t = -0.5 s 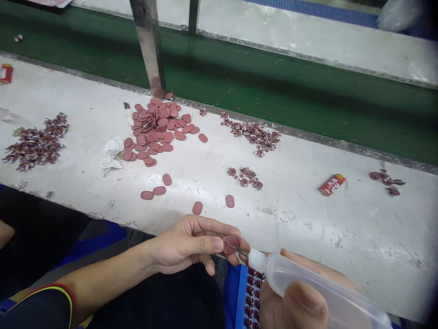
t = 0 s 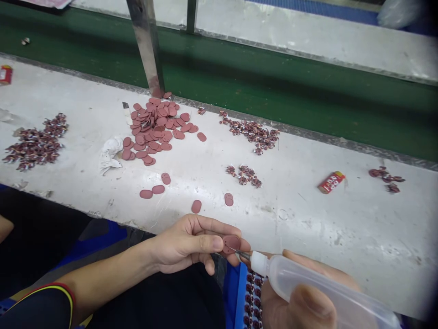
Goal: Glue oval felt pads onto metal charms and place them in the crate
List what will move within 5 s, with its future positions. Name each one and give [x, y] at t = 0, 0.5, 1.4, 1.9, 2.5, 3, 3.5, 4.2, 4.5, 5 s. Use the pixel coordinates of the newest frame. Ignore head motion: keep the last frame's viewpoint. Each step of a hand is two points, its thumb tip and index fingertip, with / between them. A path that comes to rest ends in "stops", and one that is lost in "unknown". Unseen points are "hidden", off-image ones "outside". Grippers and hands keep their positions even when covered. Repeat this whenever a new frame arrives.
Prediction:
translucent glue bottle: [322, 294] [336, 299] [340, 294] [318, 240] [314, 239] stops
oval red felt pad: [231, 244] [233, 245] [230, 240] [199, 210] [193, 211] [193, 215] [199, 221] [212, 231] stops
red and gold metal charm: hidden hidden hidden hidden hidden [243, 192] [237, 231] [218, 229] stops
left hand: [224, 243]/[241, 235] [228, 242]/[245, 238] [227, 238]/[242, 233] [197, 208]/[206, 199] [188, 212]/[197, 202] [189, 213]/[199, 204] [195, 220]/[205, 210] [208, 234]/[208, 223] [211, 230]/[207, 237] [210, 227]/[205, 237]
right hand: [309, 272]/[288, 279] [293, 276]/[295, 245] [324, 265]/[299, 260] [352, 252]/[316, 231] [244, 184]/[241, 176] [245, 189]/[243, 187] [237, 228]/[231, 220] [216, 231]/[214, 225] [221, 233]/[219, 225] [220, 231]/[219, 225]

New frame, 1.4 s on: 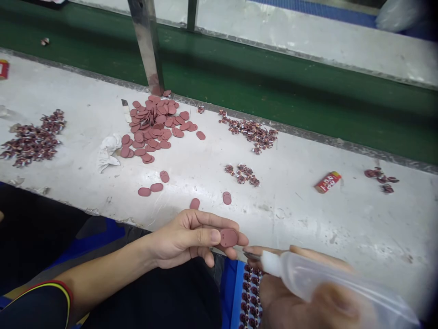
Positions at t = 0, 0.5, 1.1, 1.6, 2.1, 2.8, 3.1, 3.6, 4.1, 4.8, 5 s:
translucent glue bottle: [335, 291] [315, 238] [311, 237] stops
oval red felt pad: [228, 238] [198, 207] [191, 209] [192, 212] [198, 219] [210, 228] [213, 228] [212, 226] [215, 226] [343, 321] outside
red and gold metal charm: hidden hidden hidden [241, 191] [235, 228] [217, 226] [220, 227] [219, 225] [222, 225] [353, 326] outside
left hand: [225, 234]/[240, 230] [195, 205]/[205, 197] [186, 209]/[196, 199] [188, 210]/[198, 202] [193, 217]/[204, 207] [206, 231]/[206, 220] [210, 227]/[205, 234] [208, 224]/[204, 234] [211, 223]/[207, 235] [198, 210]/[204, 209] [199, 216]/[199, 204]
right hand: [320, 261]/[296, 257] [348, 249]/[313, 229] [243, 183]/[240, 174] [244, 187]/[242, 185] [236, 225]/[230, 217] [214, 227]/[213, 222] [219, 230]/[218, 222] [218, 228]/[218, 222] [219, 228]/[219, 222] outside/[364, 325] outside

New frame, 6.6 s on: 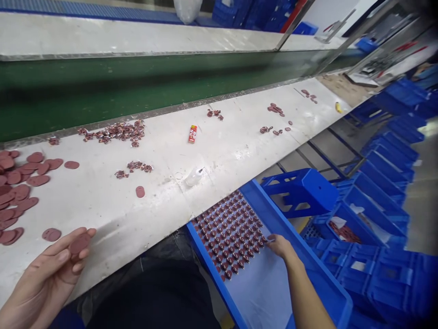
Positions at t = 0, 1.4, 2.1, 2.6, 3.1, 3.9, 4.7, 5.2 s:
translucent glue bottle: [194, 177] [194, 177] [160, 191] [153, 187] [138, 192] [106, 204] [82, 210] [100, 207]
oval red felt pad: [79, 243] [104, 235] [77, 230] [53, 232] [35, 235] [33, 239] [38, 240] [30, 242]
left hand: [80, 245]/[81, 231] [103, 233]/[108, 222] [87, 240]/[96, 214] [67, 232]/[81, 215] [61, 239]/[63, 221] [61, 243]/[62, 224] [66, 245]/[64, 226] [63, 245]/[58, 228]
right hand: [265, 237]/[267, 236] [218, 181]/[193, 189] [128, 187]/[131, 192] [126, 186]/[133, 191] unknown

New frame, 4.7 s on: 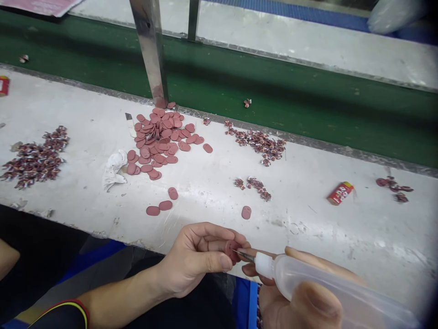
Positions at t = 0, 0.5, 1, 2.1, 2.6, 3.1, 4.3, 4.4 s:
translucent glue bottle: [332, 292] [340, 297] hidden [301, 241] stops
oval red felt pad: [233, 251] [233, 252] [232, 247] [221, 219] [233, 226] [246, 233] [259, 252] [258, 252]
red and gold metal charm: [247, 103] [247, 103] [247, 103] [247, 103] outside hidden [239, 239] [238, 239]
left hand: [235, 266]/[232, 237] [237, 266]/[232, 239] [235, 256]/[231, 233] [219, 218]/[211, 209] unknown
right hand: [306, 256]/[288, 262] [313, 264]/[293, 264] unknown

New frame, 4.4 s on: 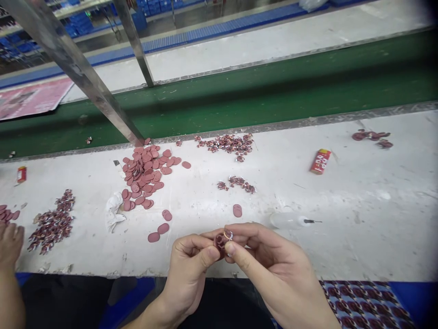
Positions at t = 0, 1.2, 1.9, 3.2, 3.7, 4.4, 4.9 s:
translucent glue bottle: [287, 220] [287, 220] [287, 220] [287, 220] [287, 220] [287, 220] [329, 263]
oval red felt pad: [220, 243] [219, 243] [216, 246] outside outside hidden hidden
oval red felt pad: [167, 215] [167, 215] [167, 215] hidden hidden [222, 250] [233, 251]
red and gold metal charm: [226, 239] [225, 238] [224, 240] outside outside hidden hidden
right hand: [226, 242]/[223, 235] [225, 243]/[216, 231] [222, 246]/[220, 234] outside outside [356, 257]/[296, 248] [308, 250]/[285, 241]

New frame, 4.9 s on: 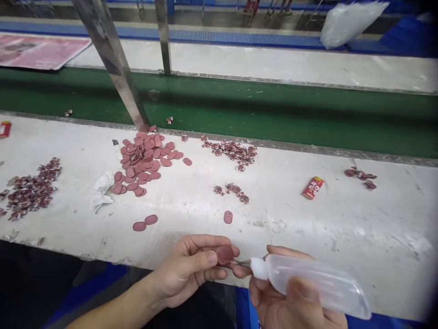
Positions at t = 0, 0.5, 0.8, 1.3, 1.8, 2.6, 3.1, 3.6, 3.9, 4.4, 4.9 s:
translucent glue bottle: [313, 283] [305, 286] [303, 287] [311, 291] [304, 292] [309, 299] [219, 236] [214, 232] stops
oval red felt pad: [224, 255] [212, 255] [209, 256] [208, 256] [211, 256] [214, 258] [186, 222] [166, 197] [160, 198] [152, 203] [188, 237]
red and gold metal charm: [169, 120] [169, 120] [169, 120] [169, 120] [169, 120] [169, 120] [169, 120] [169, 120] [169, 120] [226, 113] [217, 170]
left hand: [220, 254]/[228, 242] [219, 260]/[230, 246] [219, 261]/[231, 248] [218, 262]/[229, 246] [221, 261]/[231, 247] [222, 261]/[231, 249] [191, 224]/[196, 215] [171, 202]/[176, 198] [167, 201]/[174, 199] [163, 205]/[172, 203] [194, 243]/[201, 230]
right hand: [301, 267]/[277, 255] [272, 257]/[267, 261] [267, 256]/[262, 264] [276, 262]/[269, 269] [277, 262]/[268, 266] [282, 273]/[273, 275] [230, 226]/[219, 239] [255, 209]/[248, 234] [238, 123]/[239, 128] [239, 127]/[240, 124] unknown

